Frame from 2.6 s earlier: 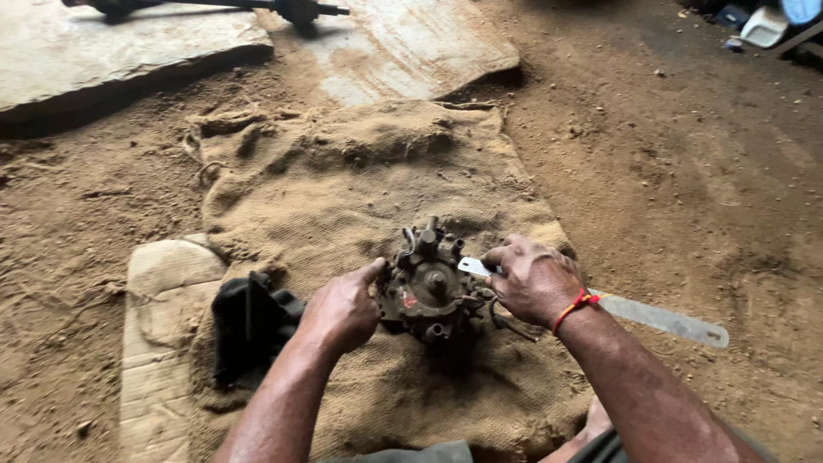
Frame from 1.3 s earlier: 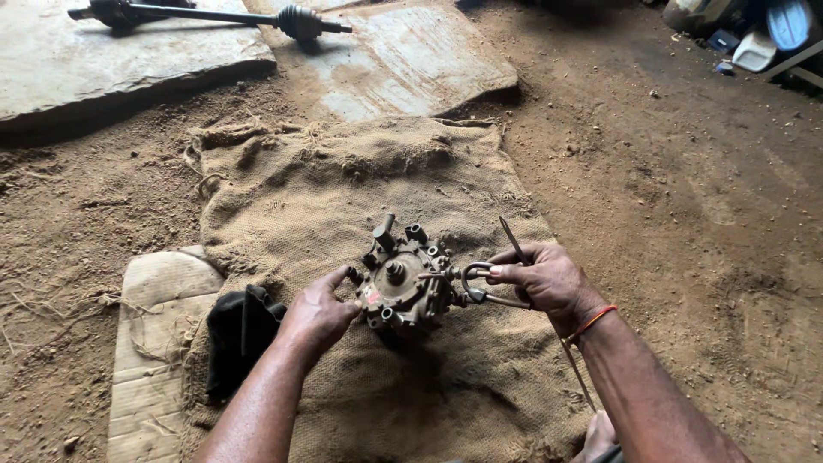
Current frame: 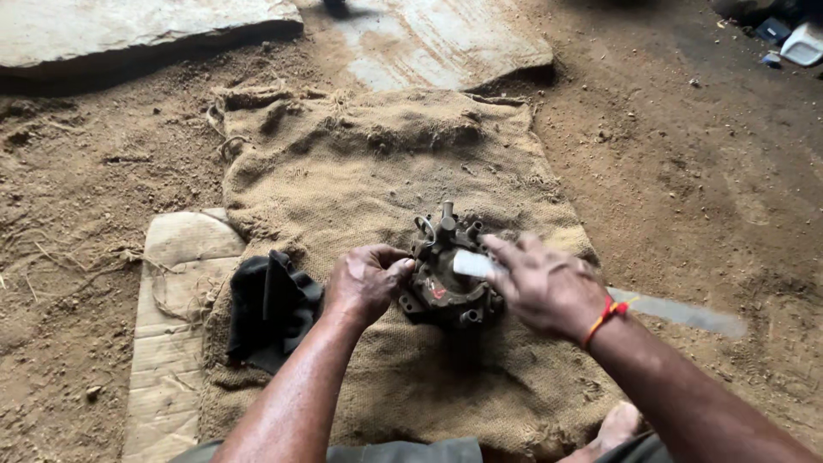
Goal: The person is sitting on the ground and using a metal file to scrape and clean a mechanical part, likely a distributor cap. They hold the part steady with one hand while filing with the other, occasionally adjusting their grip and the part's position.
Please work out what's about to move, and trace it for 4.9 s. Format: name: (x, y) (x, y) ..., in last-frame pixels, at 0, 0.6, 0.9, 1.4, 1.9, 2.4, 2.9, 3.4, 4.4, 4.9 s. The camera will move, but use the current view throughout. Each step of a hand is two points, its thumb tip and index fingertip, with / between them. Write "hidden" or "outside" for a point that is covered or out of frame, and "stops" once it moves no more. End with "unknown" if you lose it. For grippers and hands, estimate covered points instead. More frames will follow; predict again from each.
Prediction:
long flat metal hacksaw blade: (599, 296) (556, 323) (568, 314) (553, 309) (553, 305) (543, 305) (540, 301) (542, 303) (552, 297) (587, 315)
left hand: (410, 264)/(406, 262) (398, 272)/(406, 260) (390, 274)/(403, 258) (396, 269)/(406, 246) (388, 274)/(402, 248) (390, 269)/(404, 253) (395, 270)/(408, 256) (383, 272)/(399, 251) (398, 270)/(397, 253) (404, 265)/(399, 255)
right hand: (489, 272)/(489, 238) (461, 304)/(446, 283) (468, 298)/(457, 287) (470, 289)/(457, 282) (460, 288)/(445, 271) (472, 279)/(448, 260) (456, 271)/(441, 258) (461, 274)/(444, 263) (466, 289)/(453, 280) (473, 311)/(471, 295)

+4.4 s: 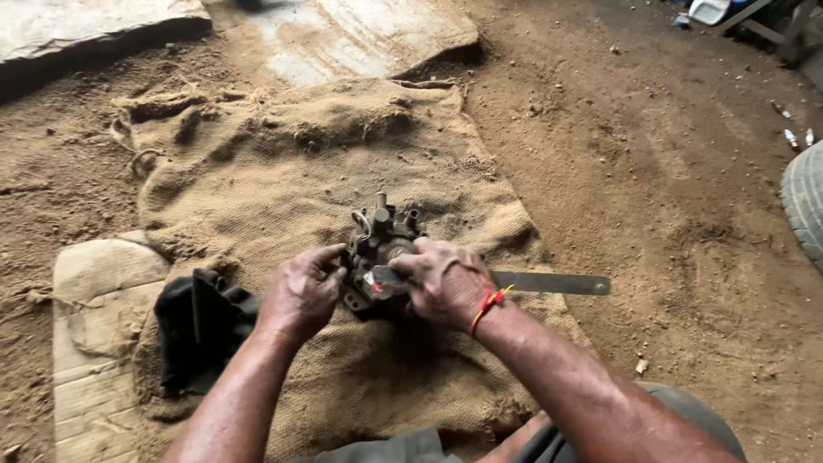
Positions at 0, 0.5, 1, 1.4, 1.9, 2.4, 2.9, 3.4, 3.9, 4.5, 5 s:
long flat metal hacksaw blade: (494, 280) (524, 294) (511, 284) (515, 287) (491, 304) (502, 291) (539, 281) (560, 290) (523, 257) (505, 197) (466, 187)
left hand: (342, 272)/(340, 255) (347, 267)/(342, 257) (346, 263)/(345, 252) (343, 265)/(342, 256) (346, 264)/(344, 256) (345, 264)/(343, 256) (343, 265)/(342, 254) (346, 270)/(342, 256) (357, 273)/(348, 274) (349, 274)/(335, 260) (351, 279)/(339, 265)
right hand: (411, 283)/(398, 276) (418, 304)/(416, 289) (412, 299)/(408, 296) (408, 285)/(411, 285) (388, 304)/(392, 297) (402, 280)/(409, 280) (420, 286)/(424, 286) (444, 270)/(446, 260) (471, 211)/(467, 197) (529, 158)/(547, 151) (434, 247)/(435, 246)

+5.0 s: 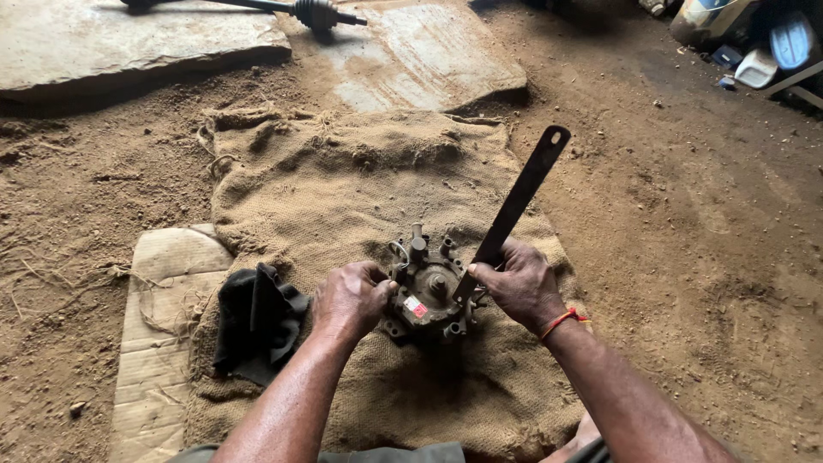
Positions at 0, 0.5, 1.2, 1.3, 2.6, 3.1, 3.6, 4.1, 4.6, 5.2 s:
long flat metal hacksaw blade: (512, 212) (519, 236) (501, 267) (530, 249) (525, 236) (521, 242) (537, 258) (553, 272) (549, 290) (558, 289)
right hand: (475, 266)/(476, 265) (467, 258)/(462, 253) (450, 272)/(442, 264) (457, 269)/(449, 261) (468, 259)/(472, 255) (475, 264)/(469, 260) (484, 275)/(482, 273) (481, 287)/(480, 280) (485, 295)/(480, 289) (481, 299)/(478, 290)

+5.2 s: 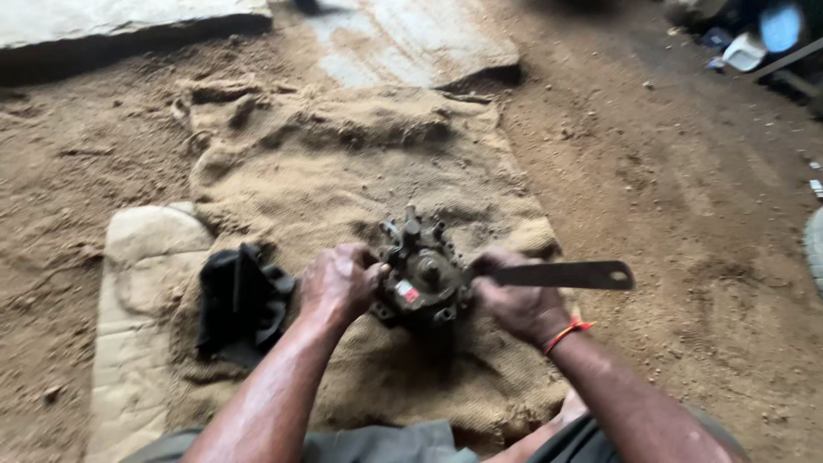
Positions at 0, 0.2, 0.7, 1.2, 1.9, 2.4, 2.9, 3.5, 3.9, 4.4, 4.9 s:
long flat metal hacksaw blade: (550, 275) (529, 297) (542, 266) (527, 257) (525, 255) (520, 265) (508, 276) (501, 281) (507, 261) (526, 243) (507, 253)
right hand: (474, 284)/(470, 276) (470, 281)/(467, 272) (473, 264)/(470, 258) (474, 260)/(467, 255) (472, 254)/(466, 247) (465, 258)/(454, 256) (453, 258)/(444, 252) (444, 264)/(435, 257) (448, 254)/(439, 245) (459, 247)/(456, 237) (447, 253)/(439, 244)

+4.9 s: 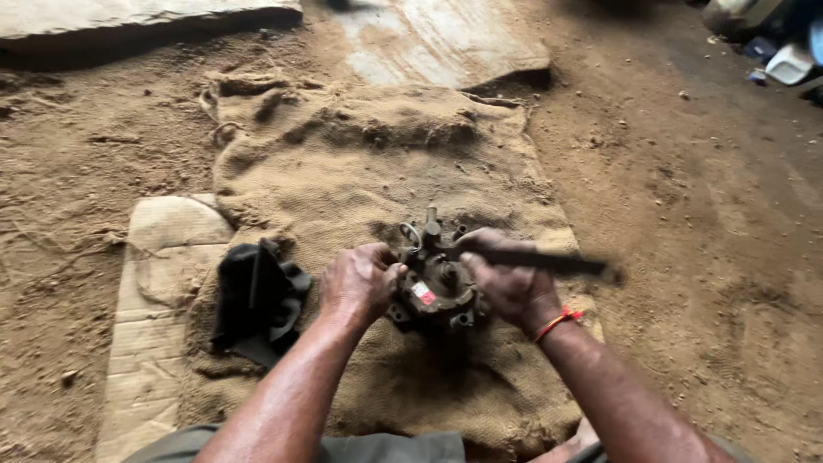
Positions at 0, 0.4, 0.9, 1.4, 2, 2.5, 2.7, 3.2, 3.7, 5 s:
long flat metal hacksaw blade: (531, 260) (519, 261) (521, 288) (535, 313) (532, 274) (537, 276) (550, 264) (518, 307) (540, 287) (540, 283)
left hand: (403, 271)/(396, 262) (406, 268)/(395, 262) (398, 270)/(392, 259) (403, 268)/(392, 250) (397, 267)/(389, 259) (401, 268)/(390, 251) (401, 267)/(393, 262) (403, 268)/(390, 249) (402, 266)/(391, 248) (394, 264)/(383, 246)
right hand: (469, 257)/(462, 247) (456, 273)/(450, 263) (460, 275)/(455, 264) (463, 295)/(455, 284) (454, 274)/(448, 262) (458, 288)/(451, 280) (473, 269)/(465, 261) (459, 278)/(444, 260) (455, 278)/(440, 266) (463, 285)/(453, 284)

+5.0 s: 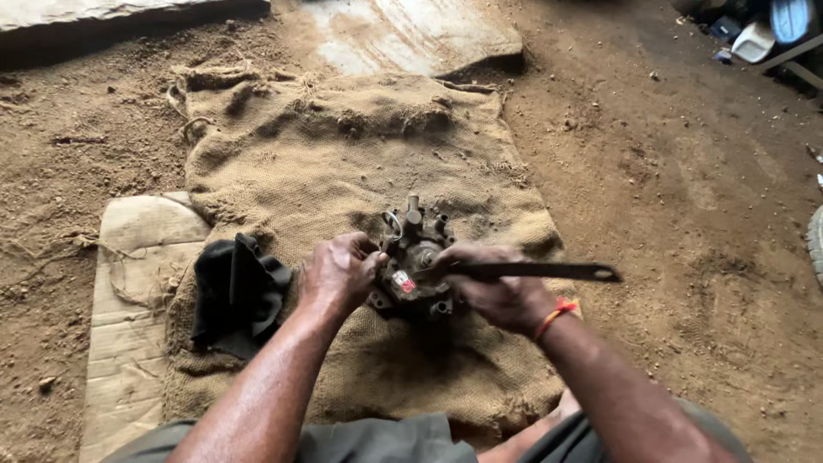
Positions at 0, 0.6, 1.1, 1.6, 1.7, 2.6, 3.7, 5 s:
long flat metal hacksaw blade: (522, 270) (552, 237) (546, 236) (544, 236) (542, 250) (561, 219) (530, 230) (556, 220)
right hand: (447, 276)/(437, 275) (470, 269)/(462, 260) (468, 267)/(461, 261) (460, 268)/(455, 262) (458, 263)/(456, 254) (479, 261)/(472, 254) (469, 265)/(462, 257) (487, 265)/(481, 256)

